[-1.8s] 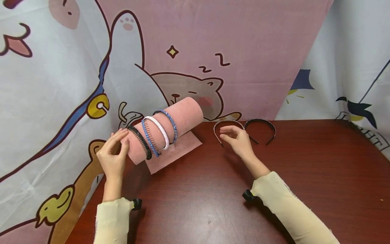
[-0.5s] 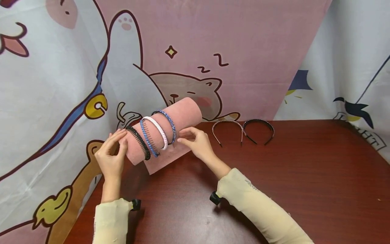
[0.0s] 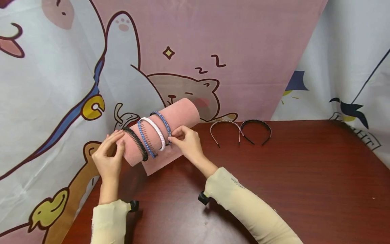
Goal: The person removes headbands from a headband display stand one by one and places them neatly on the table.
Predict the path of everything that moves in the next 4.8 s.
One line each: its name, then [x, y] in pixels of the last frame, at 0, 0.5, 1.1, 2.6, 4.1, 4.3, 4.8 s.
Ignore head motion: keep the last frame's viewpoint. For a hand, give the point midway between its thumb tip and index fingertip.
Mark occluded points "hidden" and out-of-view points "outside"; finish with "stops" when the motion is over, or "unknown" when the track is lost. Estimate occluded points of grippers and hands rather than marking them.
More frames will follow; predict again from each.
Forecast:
dark blue patterned headband: [165, 121] [171, 116] [187, 101] [219, 90] [263, 109] [269, 110] [279, 113]
right hand: [175, 136] [183, 131] [202, 123] [242, 110] [289, 117] [294, 118] [303, 121]

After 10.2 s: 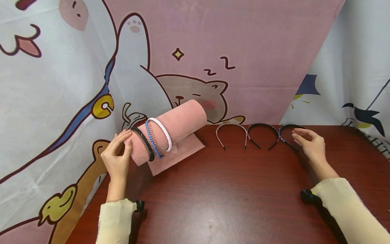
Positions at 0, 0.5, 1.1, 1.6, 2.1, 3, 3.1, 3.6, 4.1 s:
pale pink headband: [163, 127] [163, 127] [163, 127] [163, 127] [163, 127] [162, 127] [162, 127] [165, 124] [172, 122]
right hand: [298, 132] [286, 134] [258, 133] [232, 135] [208, 139] [173, 146] [173, 146] [180, 145] [190, 145]

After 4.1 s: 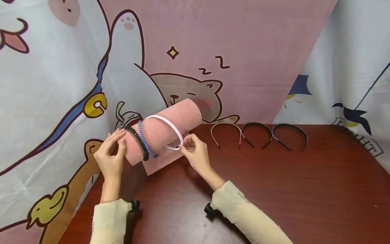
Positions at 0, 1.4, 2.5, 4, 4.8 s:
pale pink headband: [166, 121] [226, 124] [306, 135] hidden hidden
right hand: [185, 145] [243, 131] [326, 145] unknown

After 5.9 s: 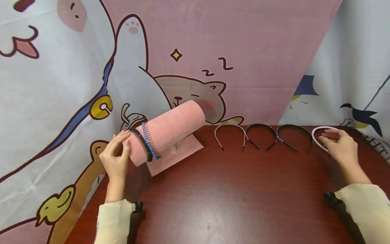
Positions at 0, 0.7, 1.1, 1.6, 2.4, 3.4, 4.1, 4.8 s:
light blue toothed headband: [147, 139] [147, 139] [147, 139] [147, 139] [152, 140] [177, 115] [212, 92] [222, 120]
right hand: [327, 134] [238, 136] [207, 144] [182, 156] [167, 160] [194, 133] [232, 117] [245, 133]

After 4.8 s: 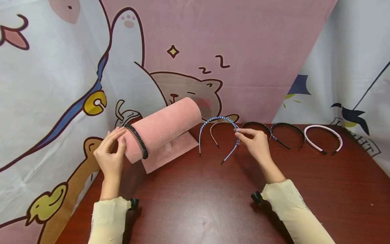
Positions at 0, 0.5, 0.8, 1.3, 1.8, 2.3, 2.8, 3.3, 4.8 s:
light blue toothed headband: [219, 118] [224, 132] [227, 138] [229, 143] stops
right hand: [241, 131] [245, 142] [247, 147] [248, 151] [249, 152] [249, 150] [247, 146] [230, 142] [149, 153]

